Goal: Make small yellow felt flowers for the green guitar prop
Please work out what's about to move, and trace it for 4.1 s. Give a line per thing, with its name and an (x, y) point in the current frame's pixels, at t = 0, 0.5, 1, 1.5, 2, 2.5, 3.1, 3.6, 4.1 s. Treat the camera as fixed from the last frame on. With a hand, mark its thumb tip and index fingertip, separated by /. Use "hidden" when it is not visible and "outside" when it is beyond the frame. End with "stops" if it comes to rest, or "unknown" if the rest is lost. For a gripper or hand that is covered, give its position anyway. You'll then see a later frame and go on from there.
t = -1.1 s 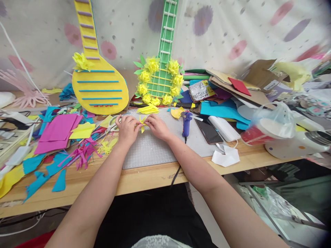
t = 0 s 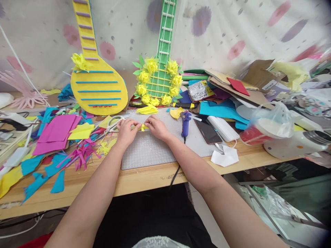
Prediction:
yellow felt flower piece: (143, 127) (143, 127) (142, 121) (142, 114) (146, 113) (145, 118) (147, 117) (149, 116) (150, 114)
left hand: (140, 124)/(139, 127) (142, 125)/(140, 127) (144, 123)/(141, 124) (142, 116)/(142, 120) (144, 116)/(145, 116) (146, 119)/(148, 119) stops
right hand: (145, 124)/(144, 126) (145, 124)/(144, 126) (146, 119)/(145, 121) (144, 120)/(144, 121) (155, 112)/(153, 111) (149, 120)/(150, 120) (152, 121)/(152, 116) (150, 119)/(151, 117) (151, 116)/(149, 113)

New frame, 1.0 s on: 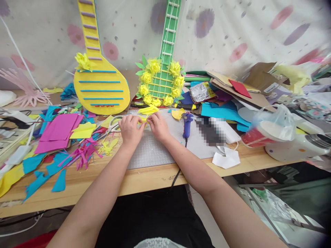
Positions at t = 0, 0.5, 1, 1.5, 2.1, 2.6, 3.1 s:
yellow felt flower piece: (144, 121) (144, 114) (148, 113) (146, 118) (149, 117) (151, 116) (152, 115)
left hand: (146, 123)/(142, 125) (144, 117)/(144, 120) (145, 116)/(146, 117) (148, 120)/(150, 119) stops
right hand: (148, 120)/(146, 121) (146, 120)/(145, 121) (156, 112)/(155, 112) (150, 120)/(151, 120) (154, 121)/(154, 116) (152, 120)/(153, 117) (153, 117)/(151, 113)

